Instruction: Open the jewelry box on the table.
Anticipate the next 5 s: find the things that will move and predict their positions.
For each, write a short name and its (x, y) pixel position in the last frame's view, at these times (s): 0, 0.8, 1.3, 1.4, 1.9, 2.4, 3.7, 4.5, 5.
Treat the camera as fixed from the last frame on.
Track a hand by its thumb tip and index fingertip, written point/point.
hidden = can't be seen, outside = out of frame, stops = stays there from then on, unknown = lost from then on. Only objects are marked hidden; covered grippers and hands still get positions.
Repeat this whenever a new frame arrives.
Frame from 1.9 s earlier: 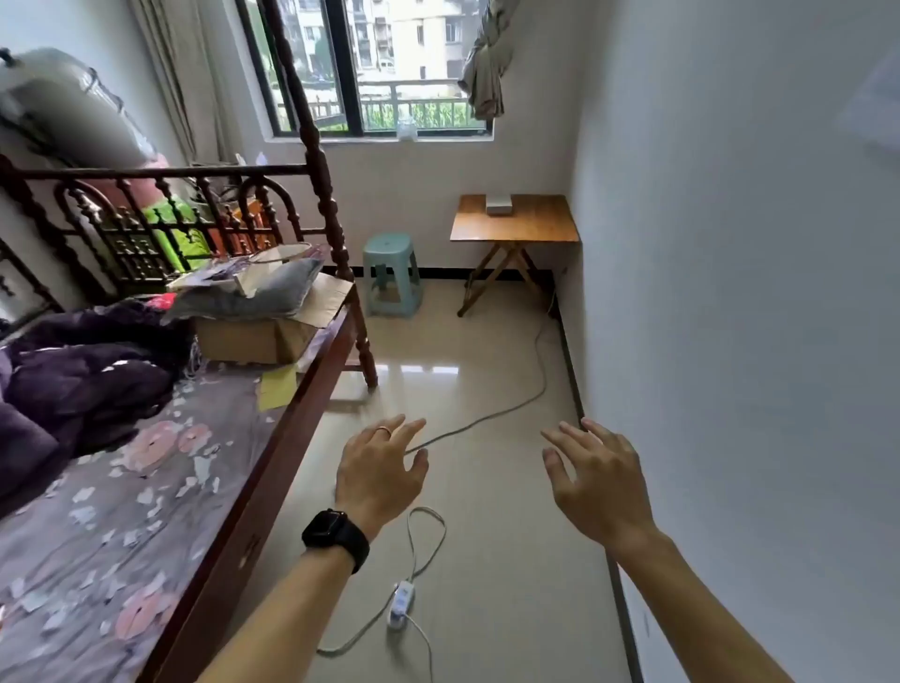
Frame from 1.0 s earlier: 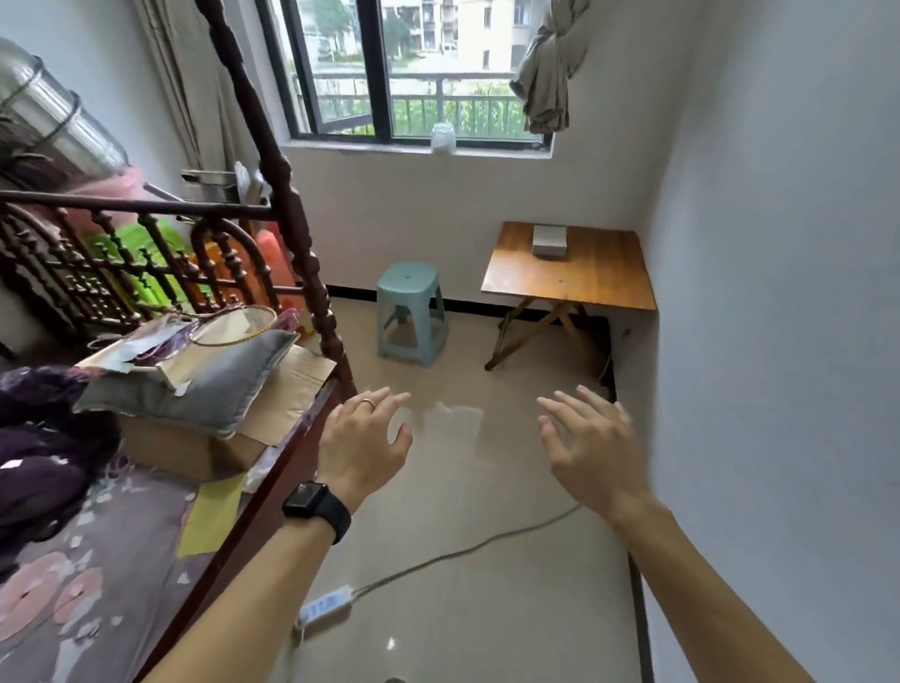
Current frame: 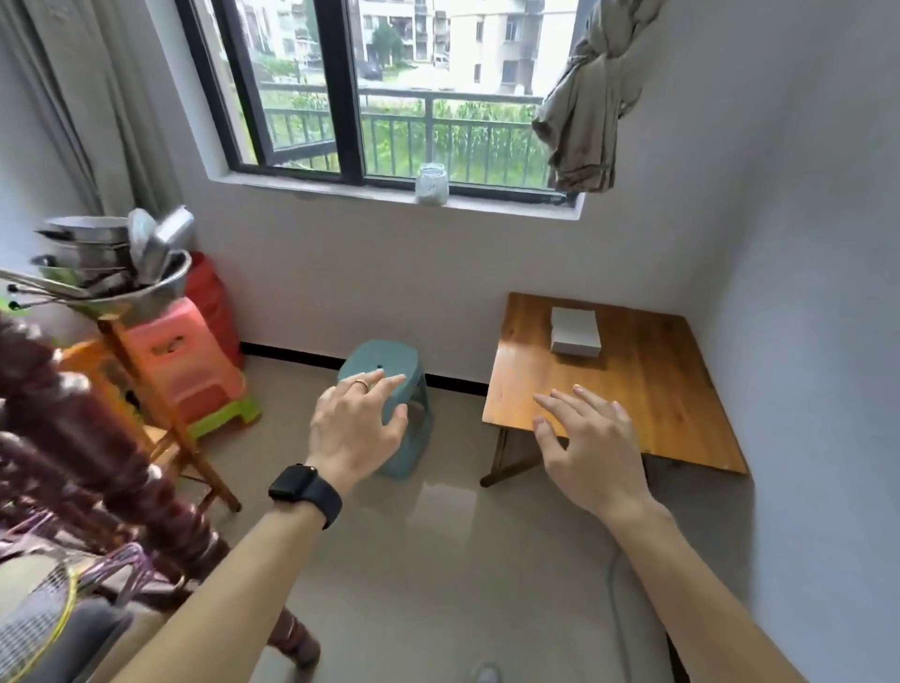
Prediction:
grey jewelry box: (575, 331) (575, 331) (575, 331) (575, 331) (575, 331) (575, 331) (536, 337) (528, 333) (527, 331)
left hand: (401, 406)/(398, 374) (434, 262)/(434, 250) (492, 255)/(501, 252) (508, 260)/(517, 258) (552, 286)/(561, 290) (561, 309)/(571, 313) (522, 326)/(541, 324) (516, 326)/(536, 323) (513, 332)/(535, 321)
right hand: (539, 421)/(535, 398) (508, 273)/(508, 270) (537, 270)/(541, 273) (547, 274)/(552, 277) (566, 297)/(572, 306) (561, 317)/(569, 325) (514, 345)/(533, 347) (507, 332)/(525, 344) (507, 334)/(526, 345)

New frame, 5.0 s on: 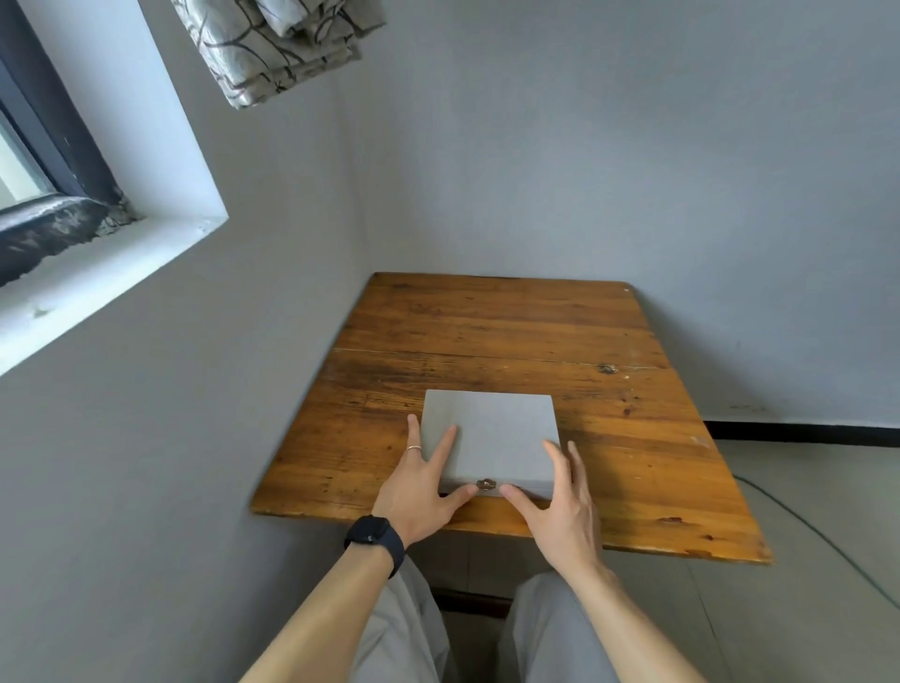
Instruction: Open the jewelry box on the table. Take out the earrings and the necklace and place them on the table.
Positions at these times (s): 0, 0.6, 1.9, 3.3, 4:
grey jewelry box: (489, 441) (488, 432) (492, 376) (492, 368) (492, 368)
left hand: (474, 481)/(451, 421) (458, 465)/(439, 415) (446, 296)/(435, 295) (468, 428)/(426, 382) (466, 430)/(424, 384)
right hand: (504, 490)/(545, 443) (501, 478)/(569, 434) (524, 437)/(557, 394) (501, 386)/(524, 361) (461, 302)/(461, 310)

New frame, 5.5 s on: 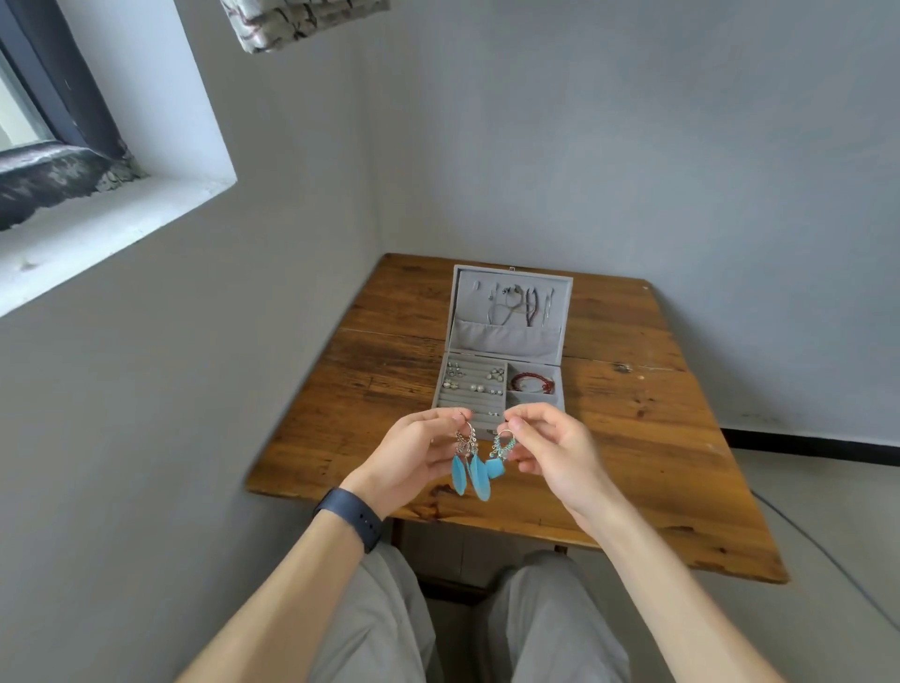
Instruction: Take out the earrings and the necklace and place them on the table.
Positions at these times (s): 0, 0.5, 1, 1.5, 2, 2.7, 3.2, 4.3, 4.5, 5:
turquoise feather earring: (467, 462) (423, 464) (333, 531) (334, 511) (347, 469) (349, 468) (351, 462) (363, 456) stops
turquoise feather earring: (496, 456) (470, 477) (372, 522) (363, 507) (382, 475) (381, 474) (382, 468) (380, 458) stops
left hand: (466, 422)/(478, 419) (427, 422)/(421, 429) (343, 488)/(340, 492) (354, 458)/(354, 458) (365, 422)/(361, 422) (357, 441)/(362, 425) (356, 434)/(364, 419) (461, 321)/(450, 289) (463, 302)/(445, 265) (462, 304)/(452, 263)
right hand: (513, 418)/(504, 415) (469, 431)/(464, 431) (367, 478)/(365, 479) (356, 451)/(353, 454) (383, 419)/(378, 420) (379, 445)/(386, 433) (382, 438)/(384, 427) (513, 328)/(512, 315) (508, 309)/(506, 299) (487, 300)/(493, 303)

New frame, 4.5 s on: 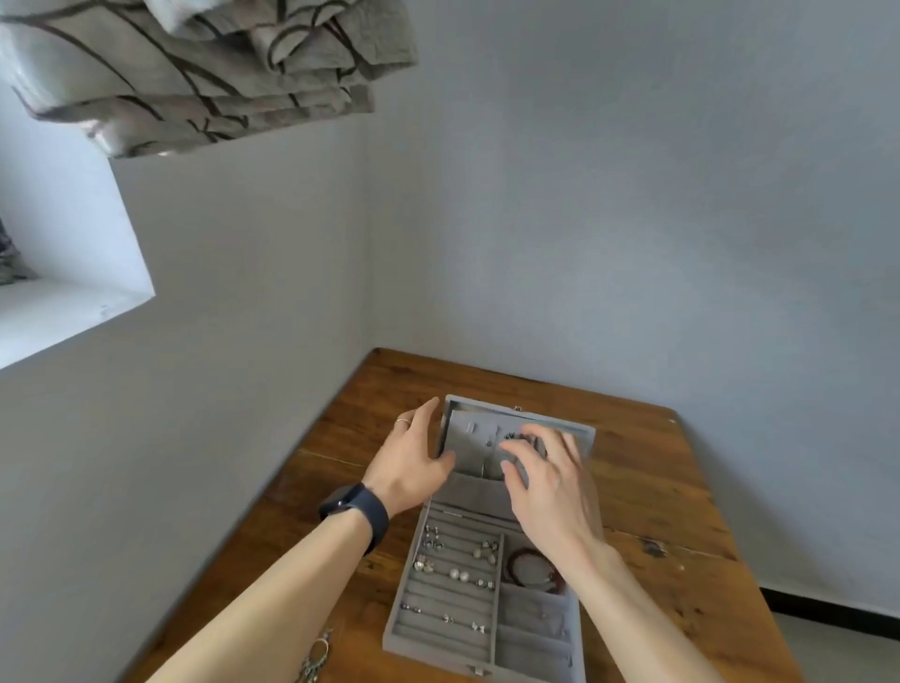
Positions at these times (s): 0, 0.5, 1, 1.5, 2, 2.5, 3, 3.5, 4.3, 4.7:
thin silver chain necklace with round pendant: (488, 452) (484, 458) (503, 444) (534, 400) (541, 481) (503, 640) outside outside outside outside
left hand: (452, 450)/(435, 395) (451, 448)/(444, 392) (451, 448)/(446, 392) (491, 385)/(497, 334) (568, 382)/(557, 397) (523, 533)/(503, 551) (404, 567)/(417, 561) (391, 595)/(405, 590) (388, 637)/(414, 664) outside/(461, 665)
right hand: (510, 469)/(509, 453) (484, 448)/(492, 453) (524, 404)/(519, 404) (556, 329)/(547, 332) (565, 363)/(555, 375) (521, 673)/outside outside outside outside outside

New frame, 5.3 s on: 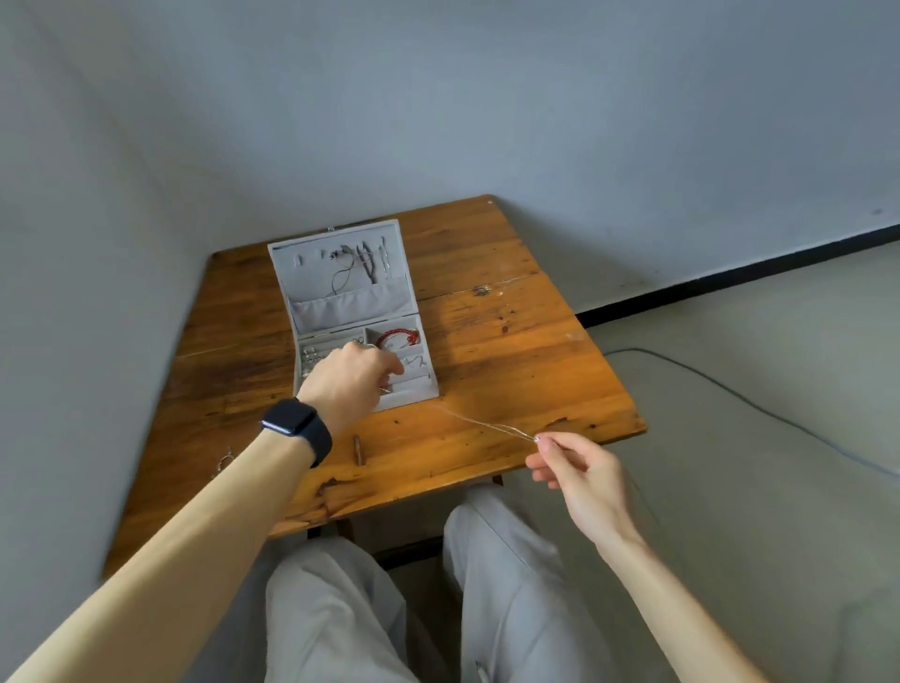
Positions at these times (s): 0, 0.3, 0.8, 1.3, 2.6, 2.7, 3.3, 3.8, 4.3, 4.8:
thin silver chain necklace with round pendant: (471, 418) (517, 386) (518, 372) (526, 375) stops
darker chain necklace with round pendant: (342, 269) (342, 269) (342, 269) (342, 269) (342, 269) (342, 269) (338, 260) (326, 223) (269, 142) (258, 163)
left hand: (370, 371)/(399, 359) (449, 307)/(458, 306) (488, 318)/(481, 318) (503, 317)/(505, 314) (370, 359)/(363, 316) (343, 353)/(333, 310) (295, 296)/(264, 273) (295, 293)/(263, 262) (250, 96)/(213, 40) (190, 16)/(207, 41)
right hand: (545, 442)/(537, 437) (571, 447)/(564, 449) (558, 429)/(555, 430) (558, 436)/(560, 429) (418, 329)/(412, 310) (394, 319)/(389, 300) (326, 255)/(347, 259) (321, 175)/(323, 183) (240, 49)/(240, 64) (223, 79)/(246, 115)

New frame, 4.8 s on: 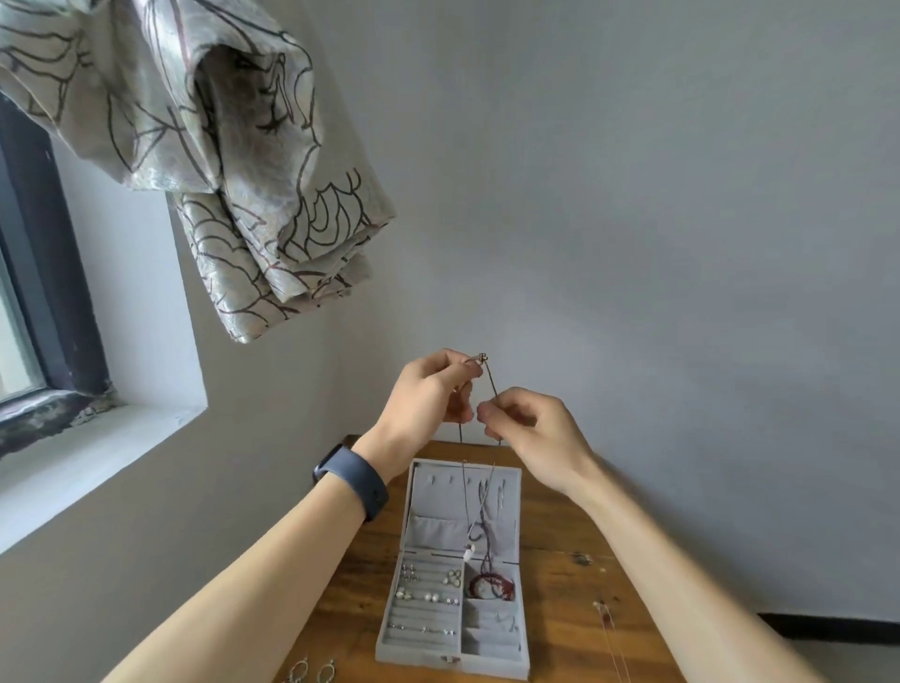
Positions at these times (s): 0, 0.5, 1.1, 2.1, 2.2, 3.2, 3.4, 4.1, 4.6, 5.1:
darker chain necklace with round pendant: (477, 451) (449, 584) outside outside outside outside (653, 678) (654, 676) (665, 677) (665, 677)
left hand: (474, 367)/(476, 378) (441, 484)/(447, 494) (382, 564)/(379, 562) (427, 656)/(444, 638) (425, 650)/(445, 626) (561, 560)/(554, 560) (595, 546)/(591, 547) (611, 563)/(610, 563) (609, 573)/(602, 551) (521, 637)/(521, 586)
right hand: (480, 403)/(478, 417) (452, 661)/outside outside outside outside outside outside outside outside (590, 681)/(582, 651)

